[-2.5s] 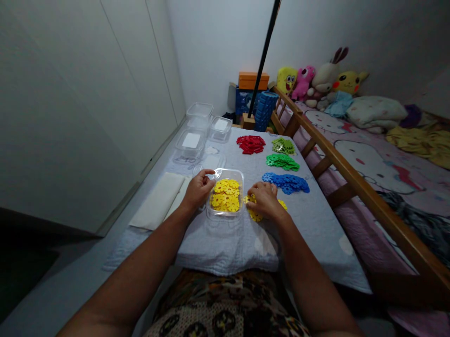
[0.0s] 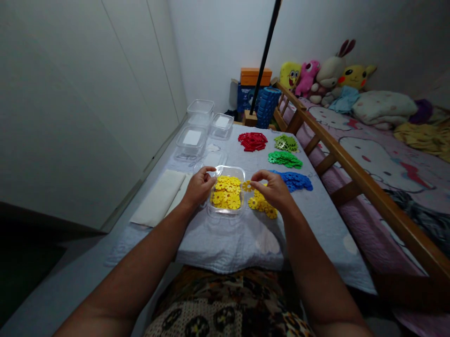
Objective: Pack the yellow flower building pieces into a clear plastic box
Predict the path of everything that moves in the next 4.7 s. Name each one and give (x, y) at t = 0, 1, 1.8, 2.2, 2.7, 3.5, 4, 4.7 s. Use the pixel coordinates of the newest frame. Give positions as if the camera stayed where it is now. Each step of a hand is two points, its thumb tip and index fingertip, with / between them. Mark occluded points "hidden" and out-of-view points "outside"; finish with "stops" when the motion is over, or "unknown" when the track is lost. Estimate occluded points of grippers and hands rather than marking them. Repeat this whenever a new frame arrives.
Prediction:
yellow flower piece: hidden (256, 199) (234, 184) hidden hidden hidden hidden hidden
yellow flower piece: hidden hidden hidden hidden (268, 191) (242, 178) hidden hidden
right hand: (250, 184)/(250, 186) (255, 201)/(251, 199) (240, 184)/(236, 183) (249, 181)/(244, 181) (266, 203)/(264, 197) (247, 177)/(245, 177) (241, 175)/(236, 175) (270, 187)/(268, 185)

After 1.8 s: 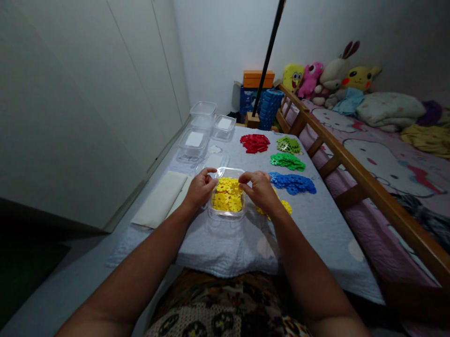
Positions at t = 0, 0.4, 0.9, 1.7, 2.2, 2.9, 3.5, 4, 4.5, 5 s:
yellow flower piece: hidden hidden (270, 194) (243, 180) hidden hidden hidden hidden hidden hidden
yellow flower piece: hidden hidden hidden hidden hidden hidden (270, 190) (236, 186) hidden hidden
right hand: (241, 186)/(237, 185) (250, 183)/(246, 183) (268, 206)/(266, 199) (249, 179)/(246, 179) (242, 177)/(238, 177) (272, 189)/(270, 187) (270, 191)/(270, 188) (241, 183)/(238, 183) (248, 182)/(244, 181) (276, 199)/(275, 196)

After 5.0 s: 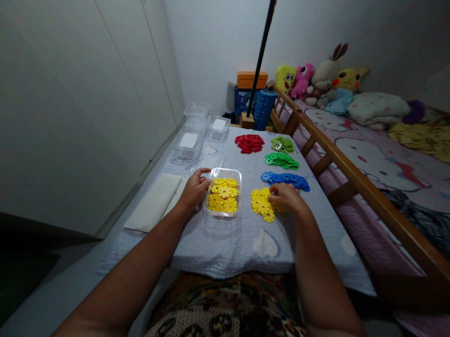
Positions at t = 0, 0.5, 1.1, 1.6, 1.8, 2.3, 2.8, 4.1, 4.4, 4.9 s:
yellow flower piece: hidden (271, 194) (230, 182) hidden hidden hidden hidden hidden hidden hidden
yellow flower piece: hidden hidden hidden hidden hidden (269, 192) (255, 180) hidden hidden hidden
yellow flower piece: hidden hidden hidden hidden hidden hidden hidden (261, 194) (262, 190) (224, 187)
right hand: (271, 198)/(270, 195) (272, 196)/(270, 193) (235, 180)/(232, 181) (256, 172)/(252, 171) (273, 179)/(270, 180) (270, 193)/(267, 190) (260, 179)/(258, 181) (264, 195)/(262, 196) (265, 188)/(266, 189) (229, 186)/(226, 184)

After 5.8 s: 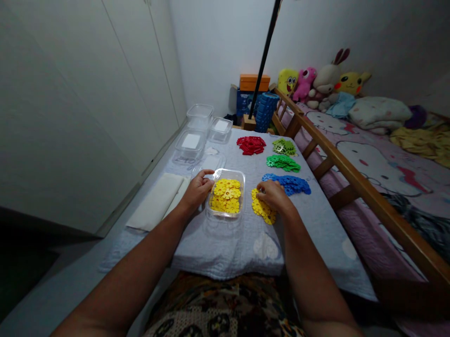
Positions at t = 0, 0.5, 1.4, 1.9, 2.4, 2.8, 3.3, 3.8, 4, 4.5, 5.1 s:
yellow flower piece: (257, 194) (250, 183) hidden hidden hidden hidden hidden hidden hidden hidden hidden
yellow flower piece: hidden (256, 197) (256, 197) (257, 196) (234, 195) hidden hidden hidden hidden hidden hidden
yellow flower piece: hidden hidden hidden hidden hidden hidden (266, 204) (259, 196) (236, 193) hidden hidden
right hand: (259, 195)/(257, 192) (254, 183)/(253, 183) (261, 190)/(259, 193) (261, 196)/(259, 195) (241, 194)/(237, 195) (250, 190)/(245, 191) (264, 209)/(262, 204) (261, 196)/(263, 195) (242, 192)/(242, 192) (262, 191)/(259, 191) (269, 213)/(269, 211)

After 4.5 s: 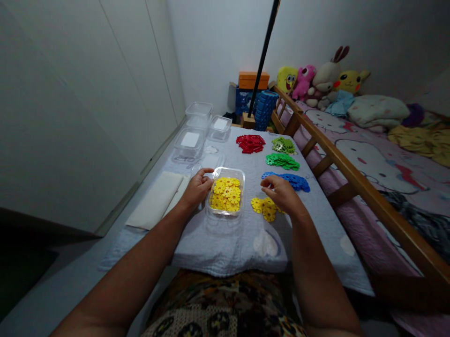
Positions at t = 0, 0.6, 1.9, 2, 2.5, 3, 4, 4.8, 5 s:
yellow flower piece: hidden hidden (268, 202) (268, 202) (249, 187) hidden hidden hidden hidden
right hand: (262, 190)/(258, 189) (268, 211)/(268, 209) (266, 204)/(263, 198) (267, 207)/(263, 200) (252, 185)/(252, 186) (243, 179)/(240, 178) (275, 192)/(275, 193) (267, 186)/(264, 184) (282, 203)/(278, 198)

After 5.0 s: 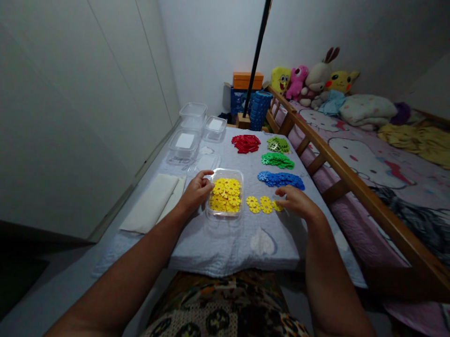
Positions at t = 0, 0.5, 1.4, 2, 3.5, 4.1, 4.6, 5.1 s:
yellow flower piece: (277, 206) (274, 197) hidden hidden hidden hidden hidden hidden
yellow flower piece: (267, 208) (267, 208) (267, 208) (267, 208) (262, 205) (233, 197) (229, 200) hidden
right hand: (278, 201)/(274, 197) (275, 196)/(275, 196) (250, 178)/(247, 177) (271, 203)/(266, 202) (265, 209)/(262, 205) (237, 195)/(235, 197) (232, 196)/(229, 196) (255, 201)/(252, 197)

